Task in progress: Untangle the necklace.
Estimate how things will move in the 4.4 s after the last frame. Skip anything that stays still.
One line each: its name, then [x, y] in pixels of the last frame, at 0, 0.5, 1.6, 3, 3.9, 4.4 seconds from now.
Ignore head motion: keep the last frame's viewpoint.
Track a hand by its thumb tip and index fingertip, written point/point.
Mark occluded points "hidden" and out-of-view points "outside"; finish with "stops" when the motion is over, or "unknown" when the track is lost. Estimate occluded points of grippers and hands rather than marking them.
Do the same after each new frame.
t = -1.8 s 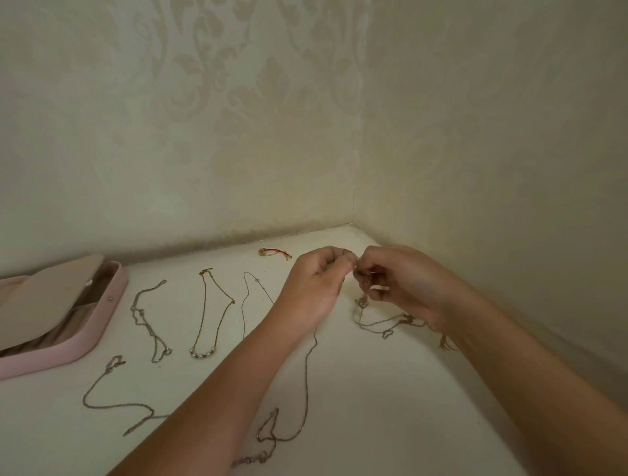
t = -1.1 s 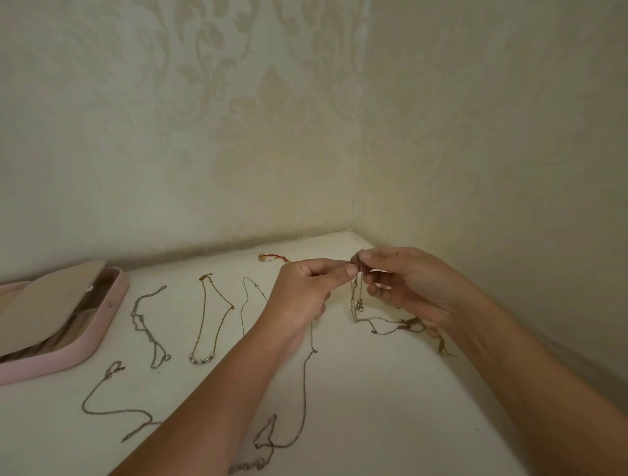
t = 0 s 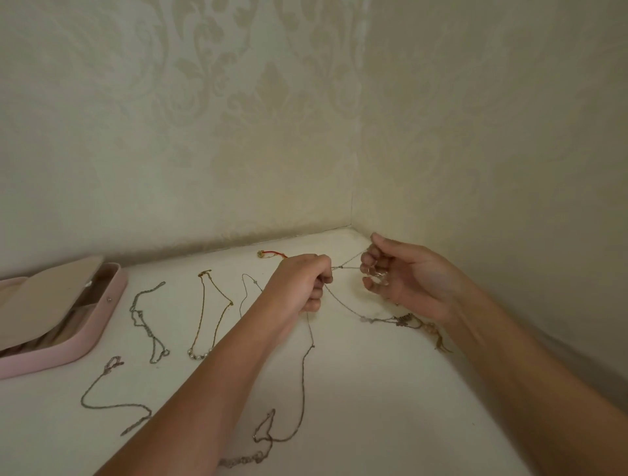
tangled thin silver chain necklace: [336, 290] [357, 291] [341, 293] [352, 315] [317, 291] [308, 299]
left hand: [324, 278]/[321, 282] [356, 269]/[358, 269] [337, 246]/[345, 264] [333, 243]/[331, 254] [276, 231]/[269, 251] [273, 211]/[275, 210]
right hand: [369, 241]/[374, 255] [357, 254]/[346, 254] [359, 249]/[354, 264] [368, 244]/[333, 241] [426, 296]/[425, 301] [397, 269]/[373, 297]

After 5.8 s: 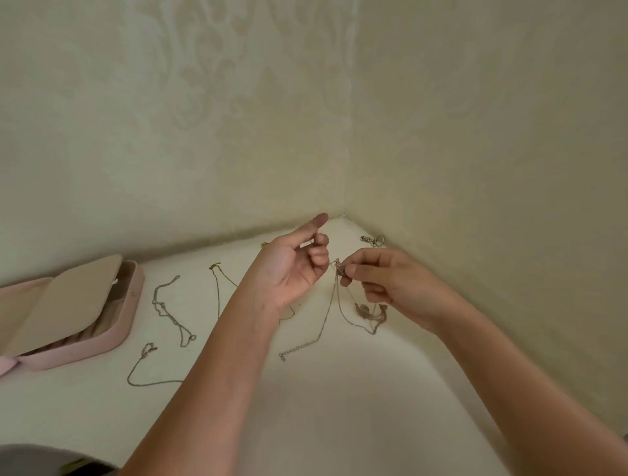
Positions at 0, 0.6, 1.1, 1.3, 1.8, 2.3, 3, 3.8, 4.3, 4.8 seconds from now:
tangled thin silver chain necklace: [338, 283] [347, 299] [347, 297] [343, 300] [342, 297] [344, 296] [351, 307] [340, 311] [335, 313] [330, 306]
left hand: [321, 230]/[331, 220] [344, 276]/[352, 242] [354, 278]/[351, 237] [351, 289]/[353, 250] [341, 282]/[350, 262] [353, 282]/[358, 260] [352, 308]/[346, 264] [314, 296]/[338, 250] [322, 303]/[353, 252] [318, 318]/[309, 315]
right hand: [343, 272]/[337, 277] [346, 260]/[349, 276] [348, 254]/[359, 270] [346, 258]/[359, 272] [346, 276]/[345, 267] [348, 246]/[351, 259] [370, 238]/[360, 249] [490, 281]/[461, 259] [319, 290]/[318, 272] [365, 245]/[355, 255]

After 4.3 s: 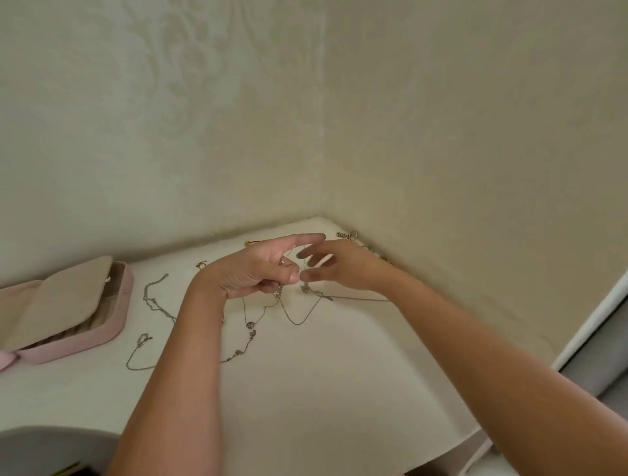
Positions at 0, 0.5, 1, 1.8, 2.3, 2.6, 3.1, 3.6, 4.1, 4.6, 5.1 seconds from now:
tangled thin silver chain necklace: [314, 293] [310, 291] [298, 270] [317, 343] [314, 332] [326, 315] [336, 286] [331, 278] [319, 263] [291, 277] [298, 285]
left hand: [302, 284]/[328, 241] [299, 299]/[292, 298] [244, 250]/[234, 276] [253, 358]/[259, 370] [337, 303]/[327, 286] [342, 287]/[345, 288] [320, 268]/[330, 275] [314, 265]/[328, 273] [297, 259]/[314, 267] [277, 282]/[297, 293] [284, 284]/[302, 291]
right hand: [300, 276]/[298, 262] [339, 238]/[331, 247] [365, 222]/[346, 234] [353, 284]/[358, 292] [337, 291]/[338, 296] [341, 278]/[340, 286] [351, 279]/[348, 278] [354, 259]/[357, 259] [378, 214]/[383, 215] [350, 174]/[338, 172] [325, 247]/[322, 244]

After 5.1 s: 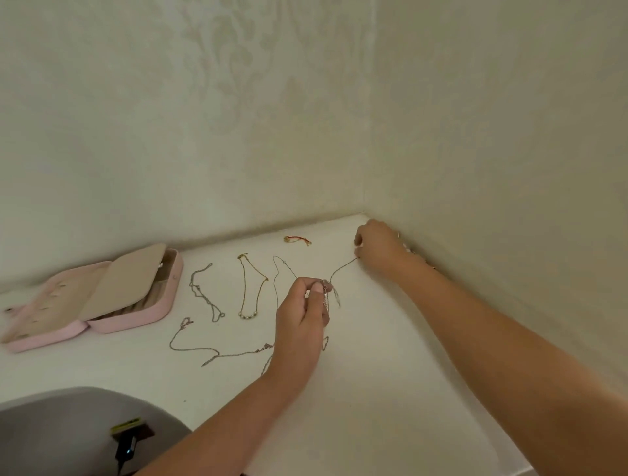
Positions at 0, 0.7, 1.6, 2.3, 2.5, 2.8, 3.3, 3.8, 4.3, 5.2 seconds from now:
tangled thin silver chain necklace: [331, 285] [325, 302] [327, 275] [323, 301] [323, 298] [317, 286] [330, 275] [323, 299] [331, 296] [325, 292]
left hand: [314, 284]/[332, 293] [306, 284]/[317, 300] [313, 282]/[327, 292] [312, 279]/[326, 285] [313, 278]/[326, 285] [299, 290]/[306, 302] [313, 289]/[328, 298] [309, 272]/[321, 292] [311, 273]/[323, 273] [309, 273]/[314, 272]
right hand: [363, 246]/[361, 244] [339, 298]/[318, 286] [382, 203]/[377, 210] [340, 301]/[320, 294] [325, 305]/[313, 289] [335, 284]/[338, 288] [345, 236]/[344, 248] [334, 283]/[329, 296] [322, 285]/[331, 279] [319, 273]/[315, 273]

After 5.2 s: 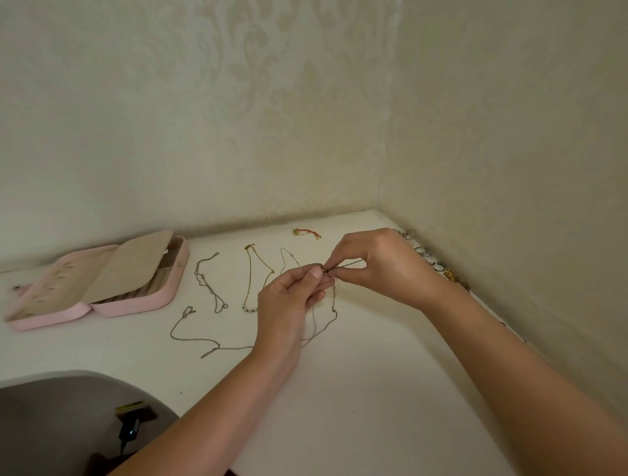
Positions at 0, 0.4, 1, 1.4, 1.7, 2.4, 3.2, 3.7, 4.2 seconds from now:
tangled thin silver chain necklace: [333, 290] [338, 298] [333, 293] [336, 292] [332, 293] [339, 303] [339, 284] [338, 289] [336, 294]
left hand: [316, 269]/[322, 267] [322, 272]/[330, 266] [327, 275]/[337, 274] [328, 274]/[331, 274] [326, 278]/[332, 290] [329, 286]/[332, 297] [330, 262]/[333, 283] [323, 256]/[333, 278] [322, 267]/[328, 286]
right hand: [327, 269]/[323, 269] [332, 280]/[334, 283] [333, 266]/[336, 268] [337, 272]/[338, 274] [331, 279]/[333, 278] [342, 295]/[340, 295] [345, 266]/[333, 267] [328, 272]/[327, 265] [325, 277]/[329, 277]

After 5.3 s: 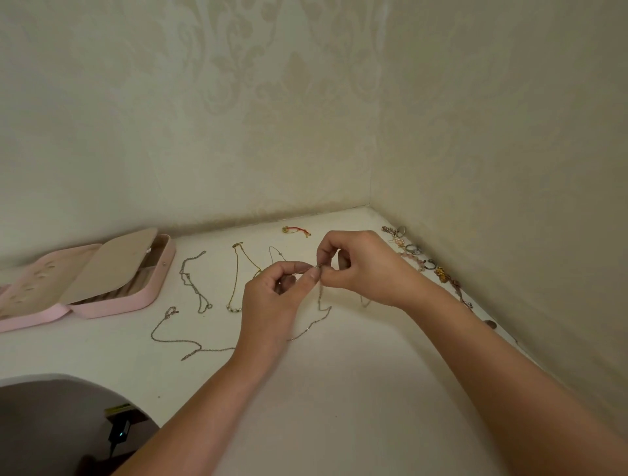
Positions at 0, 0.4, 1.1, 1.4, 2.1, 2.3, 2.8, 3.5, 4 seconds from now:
tangled thin silver chain necklace: [321, 292] [319, 292] [328, 282] [330, 278] [313, 286] [331, 308] [348, 315] [348, 326] [340, 299]
left hand: [315, 268]/[315, 270] [315, 273]/[315, 279] [310, 280]/[301, 285] [300, 263]/[299, 267] [279, 254]/[277, 264] [275, 252]/[276, 272] [297, 288]/[299, 281] [292, 279]/[304, 289] [310, 281]/[319, 307]
right hand: [318, 271]/[320, 268] [317, 267]/[317, 267] [329, 267]/[320, 268] [319, 260]/[318, 263] [340, 278]/[342, 297] [343, 262]/[344, 275] [390, 256]/[386, 269] [461, 320]/[473, 340] [341, 261]/[332, 267]

